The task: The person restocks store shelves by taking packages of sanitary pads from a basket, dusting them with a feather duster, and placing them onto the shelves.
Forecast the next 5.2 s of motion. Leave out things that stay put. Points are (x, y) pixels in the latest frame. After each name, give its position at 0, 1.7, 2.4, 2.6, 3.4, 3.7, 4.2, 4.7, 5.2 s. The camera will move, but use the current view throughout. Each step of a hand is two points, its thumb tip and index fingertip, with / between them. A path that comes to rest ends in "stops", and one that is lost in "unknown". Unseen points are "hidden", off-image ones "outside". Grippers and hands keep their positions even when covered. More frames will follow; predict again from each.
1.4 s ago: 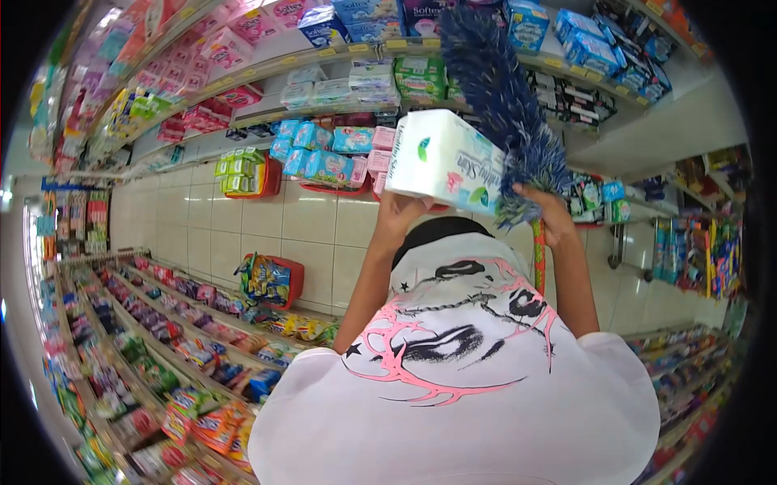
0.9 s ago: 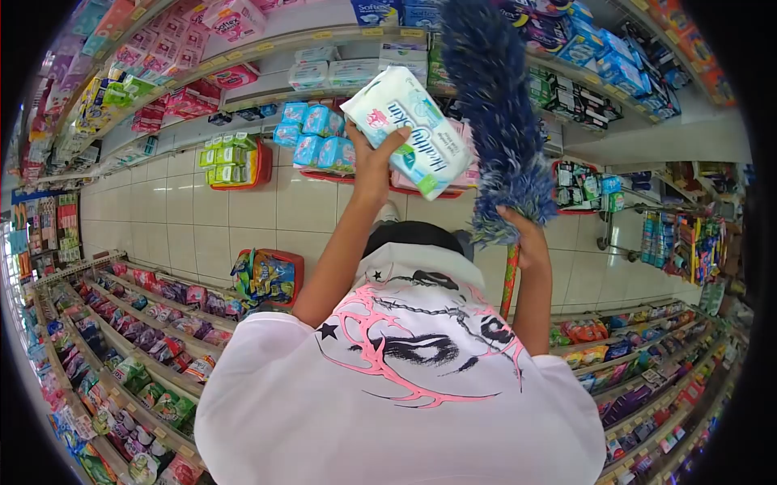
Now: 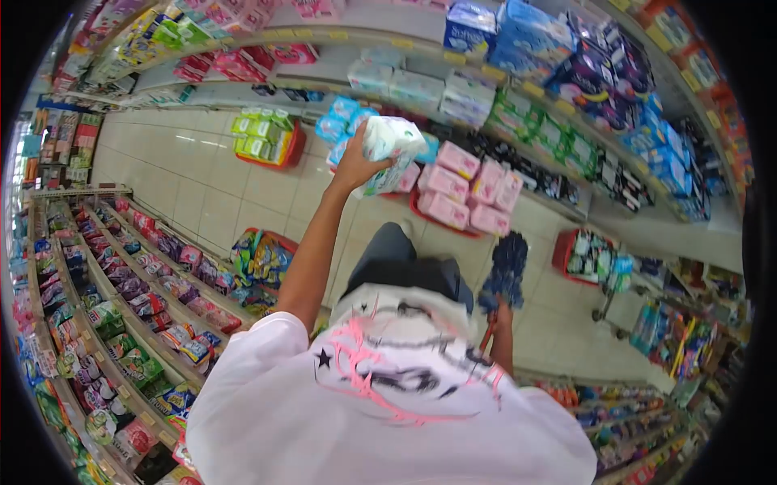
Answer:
white Healthy Skin pad package: (393, 141) hidden (429, 90) (429, 90) (429, 90) (429, 90) (429, 90) (429, 90) hidden
blue feather duster: (505, 276) hidden (416, 299) (428, 310) (472, 359) (492, 345) (553, 354) (595, 357) (601, 358)

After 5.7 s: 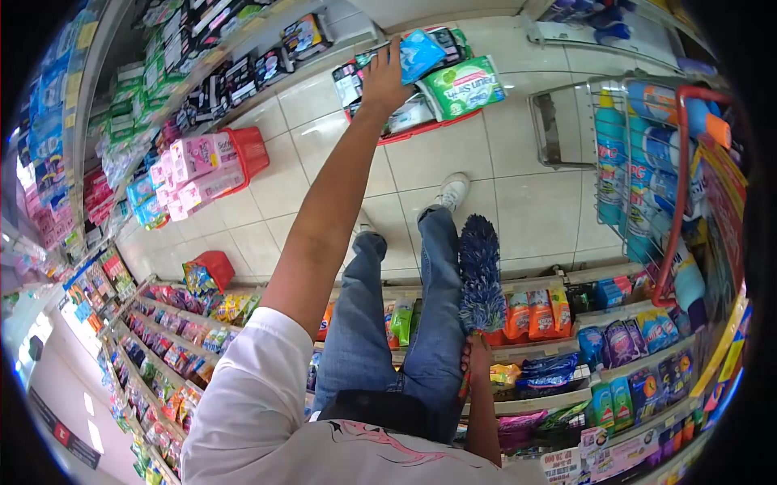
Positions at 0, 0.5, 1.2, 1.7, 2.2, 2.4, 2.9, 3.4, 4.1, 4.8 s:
blue feather duster: (481, 281) (564, 306) hidden (251, 356) (186, 328) (147, 357) (209, 365) (139, 381) (200, 373) (251, 366)
blue pad package: (419, 55) (338, 254) (159, 403) (131, 386) (176, 401) (169, 401) (194, 404) (171, 396) (191, 411) (148, 385)
left hand: (410, 88)/(395, 40) (318, 279)/(327, 237) (141, 407)/(146, 399) (149, 408)/(147, 394) (155, 402)/(156, 393) (156, 407)/(155, 398) (165, 402)/(166, 391) (159, 406)/(162, 391) (162, 407)/(162, 401) (161, 404)/(160, 393)
right hand: (473, 334)/(471, 341) (498, 409)/(497, 408) (392, 428)/(406, 407) outside/(333, 484) (297, 467)/(282, 445) (256, 476)/(257, 462) (281, 479)/(268, 459) outside/(265, 470) outside/(278, 473) outside/(307, 476)

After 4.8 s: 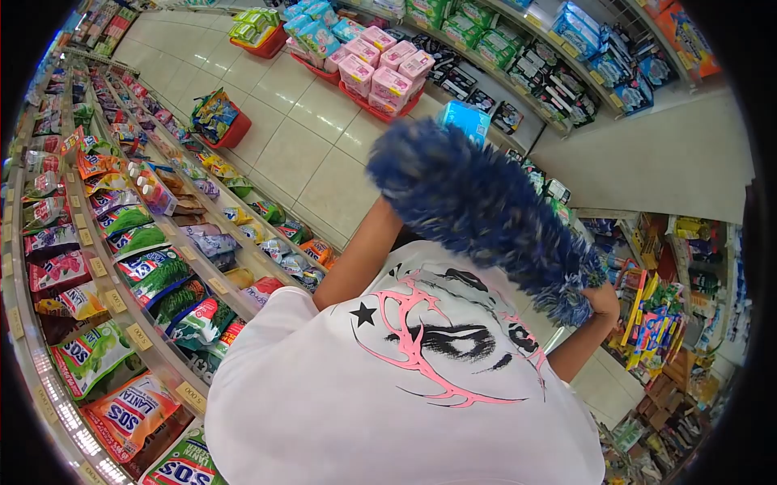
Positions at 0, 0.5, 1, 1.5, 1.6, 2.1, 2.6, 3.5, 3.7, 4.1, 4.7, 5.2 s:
blue feather duster: (488, 218) (546, 173) (601, 158) (490, 211) (499, 190) (531, 172) (517, 170) (462, 192) (476, 154) (518, 134) hidden hidden
blue pad package: (464, 126) (445, 154) (438, 148) (454, 118) (448, 126) (423, 158) (433, 171) (418, 100) (402, 157) (389, 103) (353, 21) outside
left hand: (427, 140)/(458, 143) (408, 134)/(459, 144) (412, 129)/(447, 135) (409, 136)/(445, 135) (411, 139)/(447, 137) (397, 130)/(440, 128) (407, 134)/(447, 136) (408, 138)/(422, 124) (380, 117)/(420, 115) (361, 90)/(384, 91) (353, 18)/(334, 20) outside
right hand: (578, 293)/(584, 270) (581, 263)/(584, 249) (599, 261)/(600, 249) (573, 284)/(578, 264) (573, 277)/(578, 259) (588, 277)/(591, 263) (575, 268)/(580, 251) (553, 262)/(560, 234) (556, 231)/(559, 203) (540, 158)/(546, 164) (486, 150)/(485, 151) (435, 100)/(438, 103)

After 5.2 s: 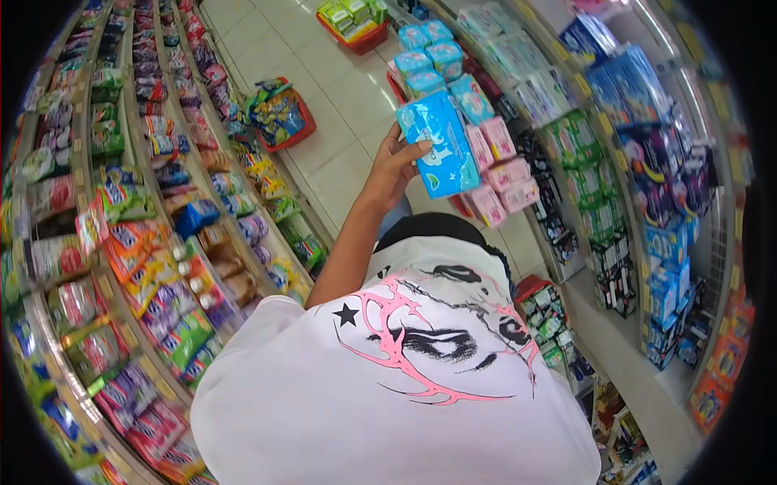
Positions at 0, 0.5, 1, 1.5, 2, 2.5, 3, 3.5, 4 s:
blue feather duster: hidden hidden (308, 6) (262, 10) outside (298, 14) (305, 32) (329, 59) (344, 78)
blue pad package: (438, 144) (297, 20) (326, 46) (302, 33) (287, 23) outside (367, 10) (384, 28) (422, 18)
left hand: (429, 144)/(424, 121) (297, 5)/outside (292, 19)/(334, 31) (272, 14)/(300, 13) (259, 4)/(299, 11) (277, 24)/(285, 23) (284, 40)/(294, 40) (317, 71)/(327, 69) (321, 87)/(332, 84)
right hand: (513, 306)/(515, 302) (443, 229)/(450, 228) (332, 43)/(356, 30) (285, 38)/outside (277, 10)/outside outside (357, 13)/outside (373, 23)/(388, 12) (410, 19)/(425, 13)

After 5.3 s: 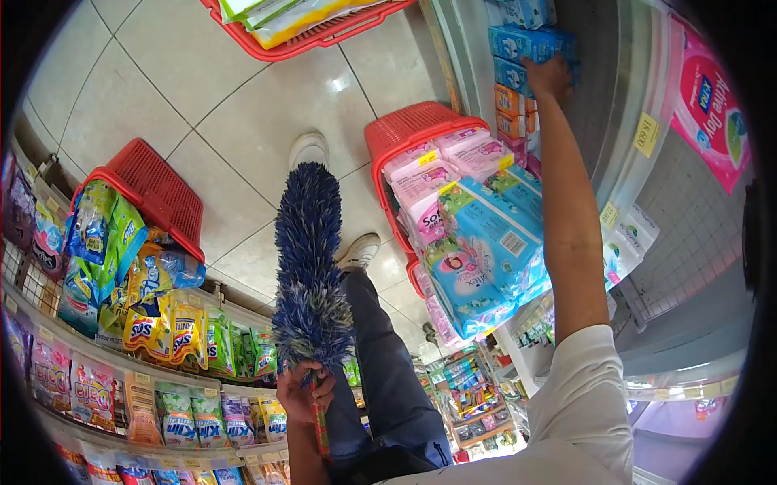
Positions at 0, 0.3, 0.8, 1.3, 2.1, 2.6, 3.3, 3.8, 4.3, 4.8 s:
blue feather duster: (311, 273) (314, 295) (377, 400) (456, 430) (487, 389) (454, 378) (439, 379) (458, 390) (496, 432) (500, 458)
green Charm Daun Sirih pad package: hidden hidden hidden hidden (469, 344) (469, 344) (471, 355) (471, 397) (488, 430) (482, 451)
left hand: (283, 368)/(313, 365) (322, 379)/(324, 351) (393, 410)/(389, 392) (451, 430)/(448, 428) (482, 392)/(481, 393) (444, 398)/(438, 396) (433, 402)/(422, 411) (440, 413)/(433, 412) (461, 451)/(458, 449) (477, 464)/(476, 455)
right hand: (523, 56)/(556, 54) (499, 74)/(497, 65) (403, 472)/(415, 448) (458, 456)/(453, 453) (465, 419)/(463, 415) (459, 370)/(454, 367) (471, 361)/(464, 354) (468, 403)/(467, 397) (487, 435)/(490, 427) (486, 448)/(487, 440)

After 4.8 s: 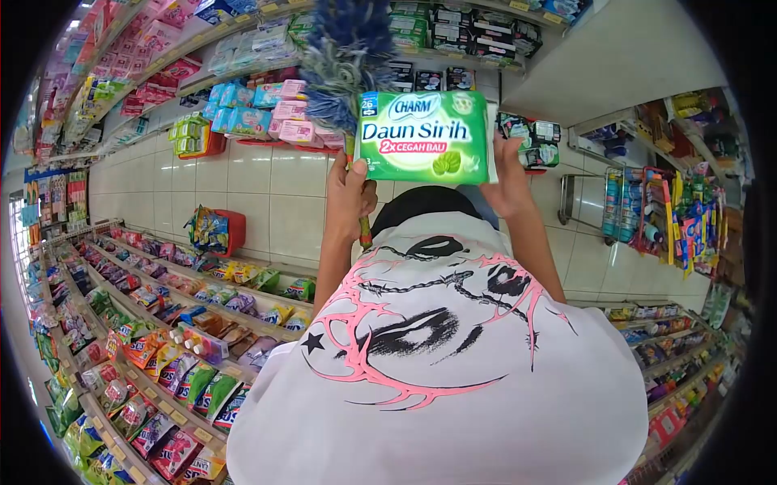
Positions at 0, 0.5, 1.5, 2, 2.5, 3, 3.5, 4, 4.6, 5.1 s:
blue feather duster: (346, 67) (335, 79) (308, 109) (467, 141) (332, 82) (265, 80) (384, 81) (394, 89) (372, 103) (320, 75)
green Charm Daun Sirih pad package: (425, 137) (440, 131) (441, 133) (411, 111) (422, 141) (379, 146) (452, 122) (466, 128) (426, 151) (391, 150)
left hand: (360, 156)/(368, 151) (330, 172)/(335, 175) (295, 225)/(295, 234) (352, 240)/(342, 238) (318, 195)/(323, 206) (337, 165)/(329, 165) (332, 208)/(333, 214) (335, 210)/(332, 224) (287, 243)/(289, 253) (288, 187)/(289, 209)
right hand: (514, 134)/(469, 121) (497, 136)/(467, 127) (503, 148)/(469, 132) (489, 148)/(463, 138) (470, 173)/(462, 124) (420, 173)/(432, 109) (469, 135)/(445, 121) (488, 154)/(469, 129) (432, 177)/(433, 121) (432, 203)/(425, 151)

